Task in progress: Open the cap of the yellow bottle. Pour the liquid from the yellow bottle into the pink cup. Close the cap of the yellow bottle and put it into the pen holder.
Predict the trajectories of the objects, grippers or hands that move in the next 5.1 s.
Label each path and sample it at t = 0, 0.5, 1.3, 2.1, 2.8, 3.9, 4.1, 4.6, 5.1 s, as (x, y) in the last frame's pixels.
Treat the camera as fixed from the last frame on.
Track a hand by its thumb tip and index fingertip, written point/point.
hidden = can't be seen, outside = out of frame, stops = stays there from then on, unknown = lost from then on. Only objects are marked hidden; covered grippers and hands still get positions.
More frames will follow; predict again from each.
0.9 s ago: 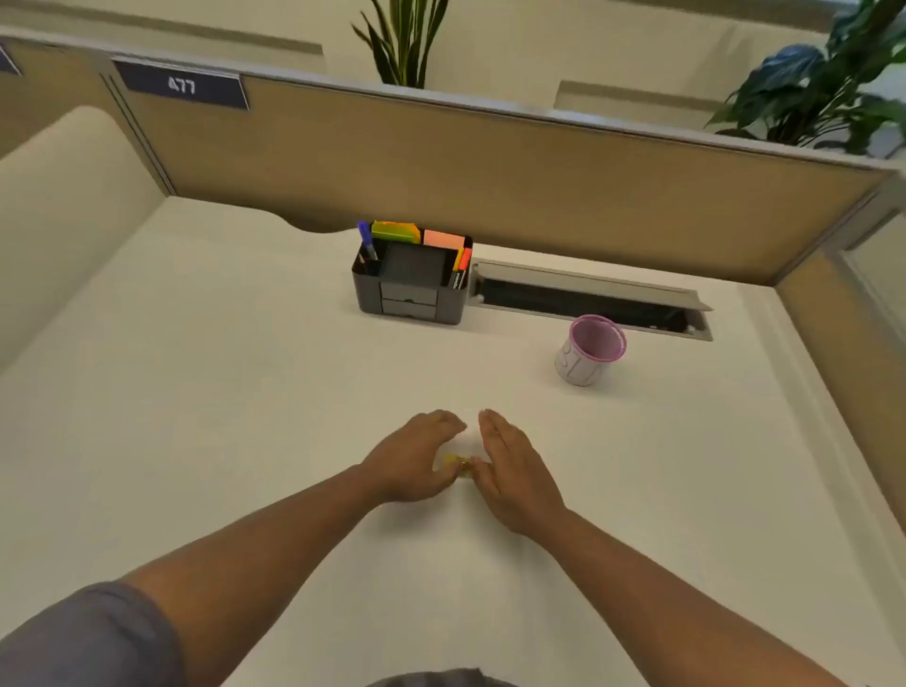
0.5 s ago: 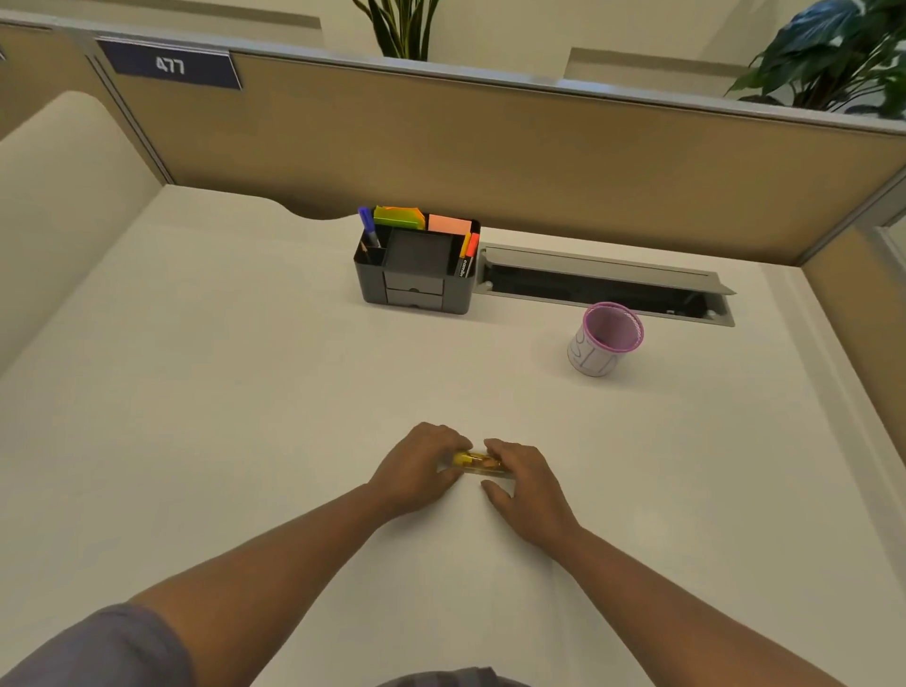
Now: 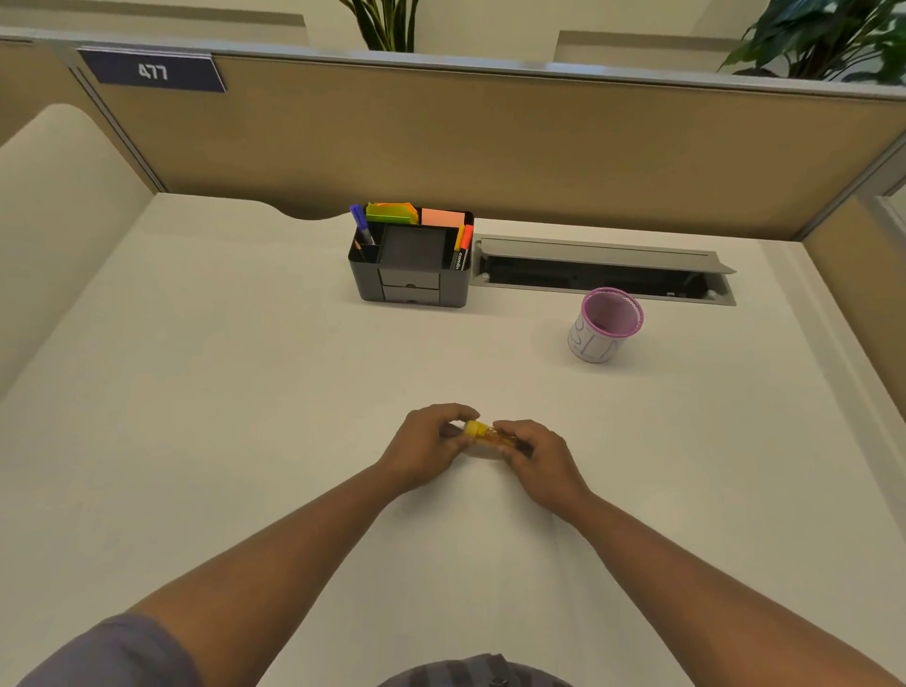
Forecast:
small translucent yellow bottle: (495, 436) (496, 432) (498, 426) (605, 341) (630, 325) (641, 300) (634, 310) (571, 361) (505, 386)
yellow bottle cap: (474, 428) (476, 426) (473, 413) (483, 384) (500, 379) (498, 380) (496, 378) (495, 371) (469, 379)
left hand: (466, 440)/(475, 419) (467, 439)/(476, 420) (474, 429)/(472, 411) (486, 387)/(487, 386) (502, 381)/(498, 382) (500, 382)/(497, 379) (499, 382)/(496, 379) (493, 382)/(497, 368) (466, 390)/(470, 367)
right hand: (503, 451)/(496, 427) (505, 442)/(496, 422) (505, 441)/(499, 421) (605, 348)/(611, 339) (630, 326)/(641, 309) (638, 307)/(656, 280) (636, 315)/(650, 298) (581, 370)/(591, 360) (525, 393)/(527, 376)

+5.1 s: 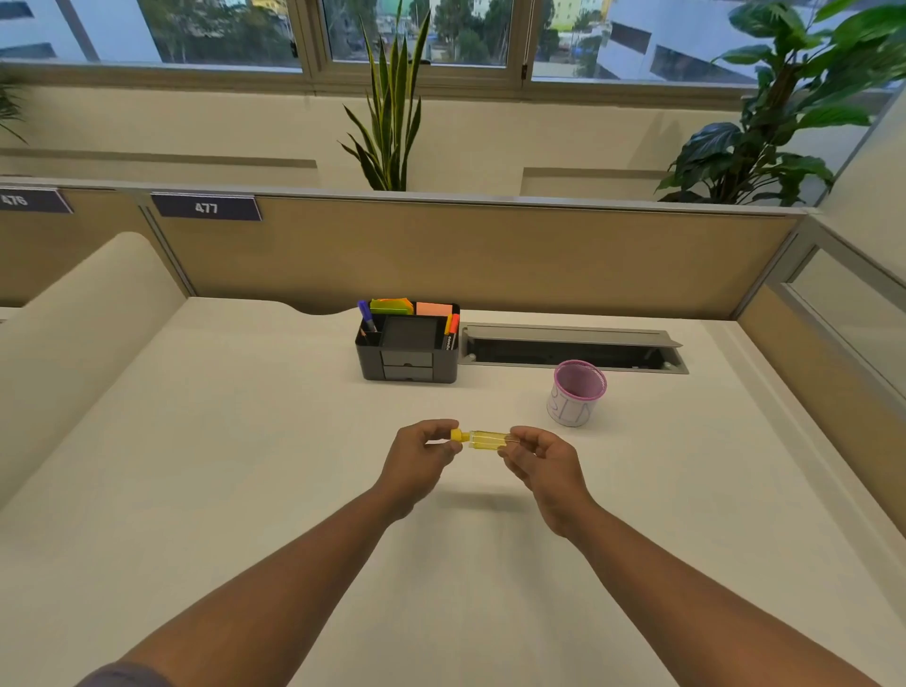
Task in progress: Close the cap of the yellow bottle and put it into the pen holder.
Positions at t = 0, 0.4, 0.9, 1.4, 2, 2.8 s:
small translucent yellow bottle: (490, 441) (484, 441) (478, 446) (478, 444) (468, 436) (425, 343)
yellow bottle cap: (459, 435) (452, 436) (455, 442) (456, 440) (448, 431) (406, 340)
left hand: (457, 445)/(459, 426) (450, 448)/(452, 431) (451, 451)/(453, 433) (451, 448)/(453, 430) (442, 440)/(448, 423) (405, 434)/(413, 438)
right hand: (508, 448)/(509, 432) (504, 449)/(504, 434) (496, 453)/(497, 438) (496, 448)/(494, 439) (483, 444)/(483, 437) (434, 350)/(431, 344)

